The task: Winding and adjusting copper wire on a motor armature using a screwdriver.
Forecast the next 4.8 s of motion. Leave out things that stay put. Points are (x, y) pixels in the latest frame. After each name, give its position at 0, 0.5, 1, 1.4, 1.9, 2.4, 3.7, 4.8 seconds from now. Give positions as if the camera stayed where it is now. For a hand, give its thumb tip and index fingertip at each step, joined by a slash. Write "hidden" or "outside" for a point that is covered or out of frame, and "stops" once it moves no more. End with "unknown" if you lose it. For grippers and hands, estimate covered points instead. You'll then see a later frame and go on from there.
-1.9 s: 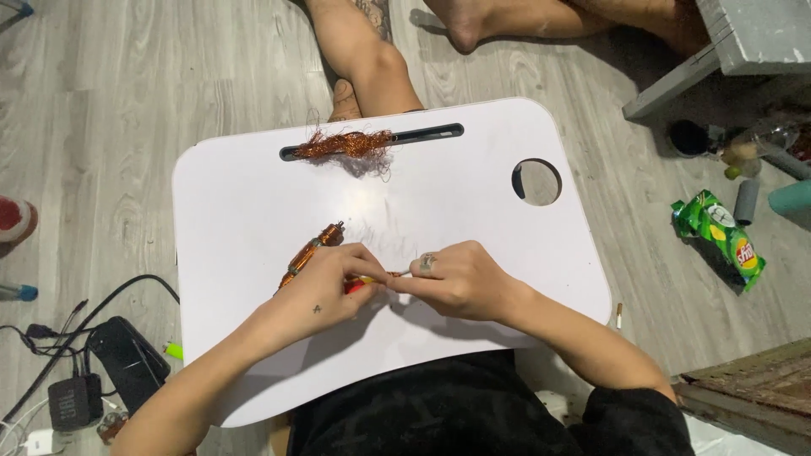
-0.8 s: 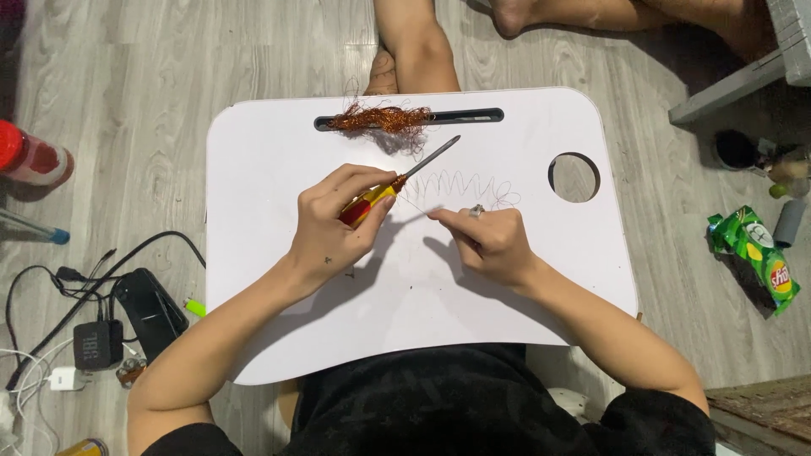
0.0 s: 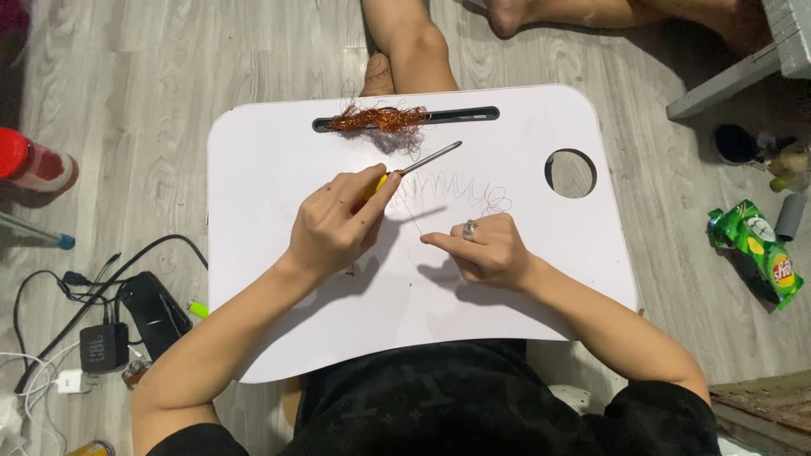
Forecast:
red and yellow screwdriver: (394, 176) (394, 170) (430, 276) (415, 259) (414, 242) (415, 263) (417, 275) (419, 283)
thin curly copper wire strand: (454, 190) (449, 190) (445, 189) (450, 199) (423, 202) (455, 171) (416, 211) (402, 212)
left hand: (381, 183)/(397, 174) (377, 182)/(394, 169) (417, 281)/(431, 247) (406, 266)/(416, 257) (403, 245)/(414, 248) (404, 270)/(424, 238) (406, 281)/(421, 258) (407, 291)/(419, 246)
right hand: (448, 232)/(425, 238) (452, 231)/(428, 236) (454, 219)/(439, 224) (453, 227)/(450, 226) (441, 228)/(439, 232) (453, 225)/(457, 224) (446, 218)/(444, 220) (442, 230)/(434, 228)

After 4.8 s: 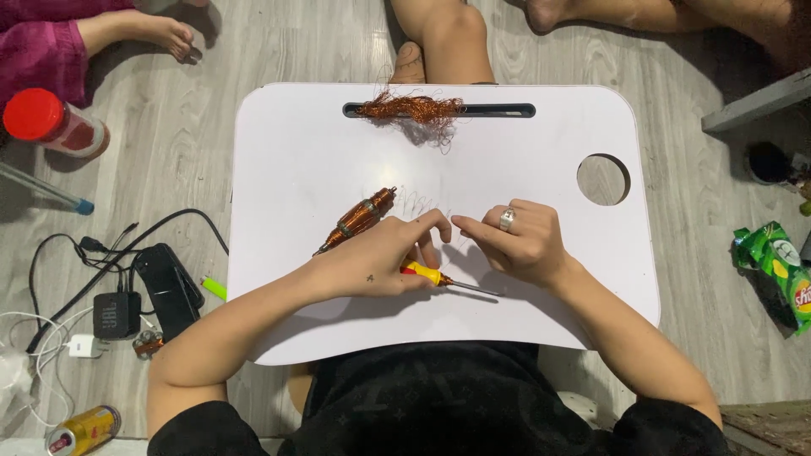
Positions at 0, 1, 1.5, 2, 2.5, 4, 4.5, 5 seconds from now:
red and yellow screwdriver: (440, 277) (447, 255) (435, 219) (419, 202) (425, 207) (442, 281) (430, 226) (434, 213)
thin curly copper wire strand: (428, 204) (438, 195) (435, 181) (465, 148) (453, 167) (460, 175) (459, 188) (461, 182)
left hand: (427, 284)/(443, 240) (438, 256)/(442, 263) (441, 233)/(442, 209) (424, 207)/(422, 192) (429, 216)/(427, 200) (440, 295)/(446, 252) (427, 239)/(436, 235) (427, 227)/(443, 196)
right hand: (468, 225)/(459, 223) (468, 219)/(451, 215) (464, 221)/(455, 176) (483, 204)/(512, 134) (499, 196)/(499, 150) (460, 234)/(472, 235) (479, 216)/(492, 224) (467, 225)/(460, 228)

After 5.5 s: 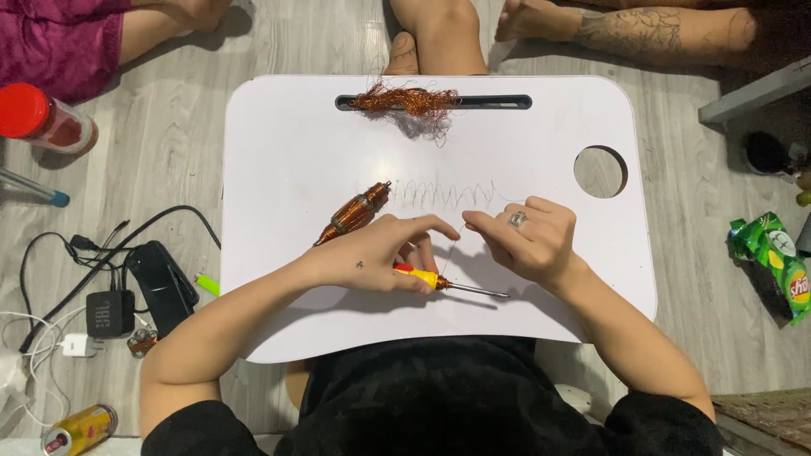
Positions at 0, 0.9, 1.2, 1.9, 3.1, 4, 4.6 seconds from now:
red and yellow screwdriver: (438, 281) (442, 222) (444, 271) (423, 193) (444, 283) (419, 184) (427, 211)
thin curly copper wire strand: (456, 195) (461, 198) (447, 199) (449, 204) (418, 204) (441, 215) (454, 214)
left hand: (427, 288)/(450, 244) (431, 235)/(443, 237) (434, 277)/(452, 236) (420, 212)/(417, 204) (431, 291)/(452, 229) (414, 196)/(418, 195) (419, 225)/(424, 176)

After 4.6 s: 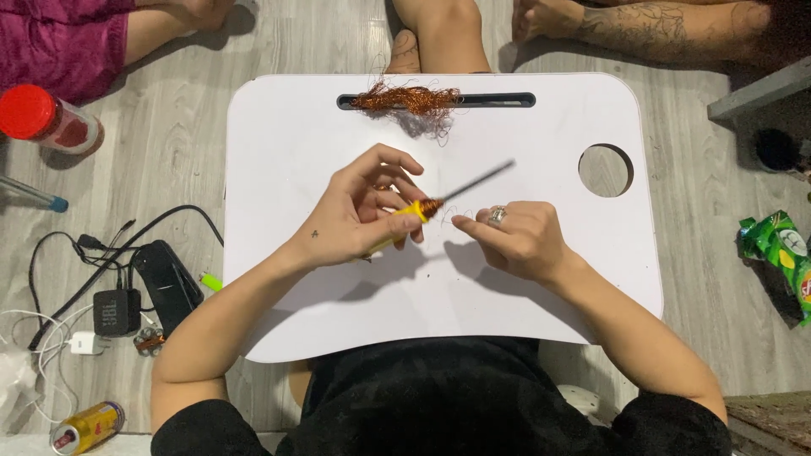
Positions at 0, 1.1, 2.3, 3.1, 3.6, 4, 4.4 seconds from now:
red and yellow screwdriver: (424, 209) (405, 172) (443, 271) (414, 183) (437, 260) (432, 277) (428, 258)
thin curly copper wire strand: (452, 212) (455, 206) (465, 182) (457, 202) (449, 197) stops
left hand: (416, 223)/(421, 174) (404, 184)/(404, 176) (435, 277)/(442, 263) (409, 200)/(407, 192) (428, 270)/(435, 236) (424, 286)/(444, 240) (425, 270)/(428, 257)
right hand: (478, 216)/(457, 222) (484, 213)/(478, 220) (480, 205)/(490, 205) (471, 219)/(465, 223) (483, 196)/(479, 201) (474, 211)/(470, 216) (475, 213)/(473, 215)

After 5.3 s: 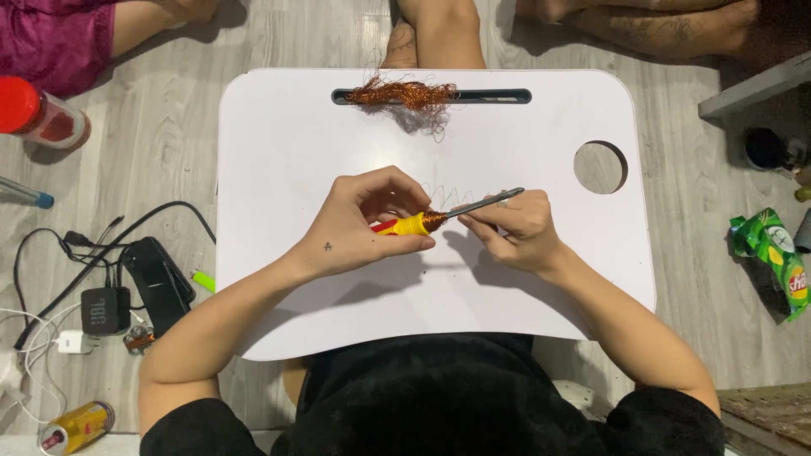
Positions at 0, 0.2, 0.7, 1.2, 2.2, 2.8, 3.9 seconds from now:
red and yellow screwdriver: (428, 222) (441, 238) (434, 273) (421, 185) (430, 204) (437, 267) (438, 276)
thin curly copper wire strand: (452, 199) (444, 194) (446, 192) (470, 191) (458, 179) (450, 184) (452, 186)
left hand: (428, 244)/(428, 208) (438, 255)/(446, 234) (430, 279)/(442, 238) (417, 200)/(419, 183) (426, 218)/(429, 208) (431, 280)/(444, 223) (427, 284)/(445, 207)
right hand: (466, 213)/(460, 216) (468, 207)/(464, 213) (466, 213)/(472, 217) (486, 204)/(483, 205) (472, 213)/(479, 216) (458, 218)/(471, 224) (465, 204)/(465, 208)

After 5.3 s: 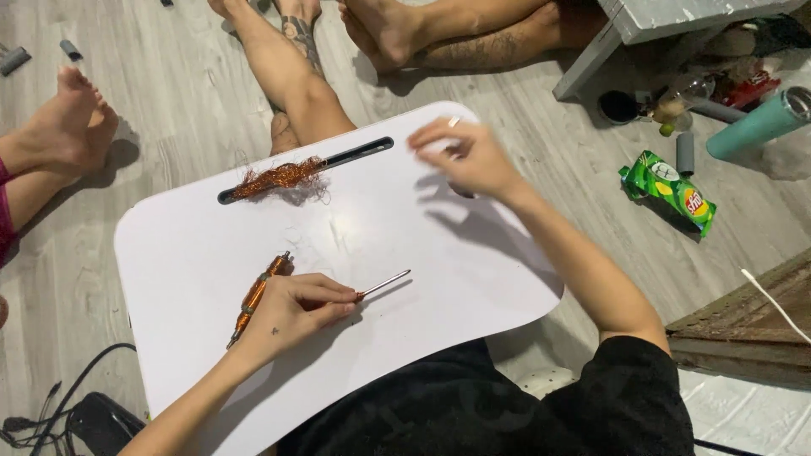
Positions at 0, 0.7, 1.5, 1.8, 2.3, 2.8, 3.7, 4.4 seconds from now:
red and yellow screwdriver: (355, 298) (358, 303) (361, 300) (359, 293) (360, 286) (356, 277) (348, 282) (341, 272)
thin curly copper wire strand: (302, 247) (302, 247) (302, 247) (302, 247) (302, 247) (302, 247) (302, 247) (326, 257)
left hand: (351, 312)/(356, 301) (352, 314)/(358, 302) (356, 316)/(359, 310) (354, 309)/(352, 307) (354, 299)/(353, 292) (355, 290)/(356, 280) (346, 290)/(351, 286) (337, 284)/(346, 274)
right hand: (423, 161)/(416, 152) (591, 78)/(614, 64) (521, 61)/(544, 50) (524, 69)/(547, 55) (519, 70)/(536, 56) (479, 55)/(487, 33) (349, 287)/(357, 286) (365, 295)/(364, 297)

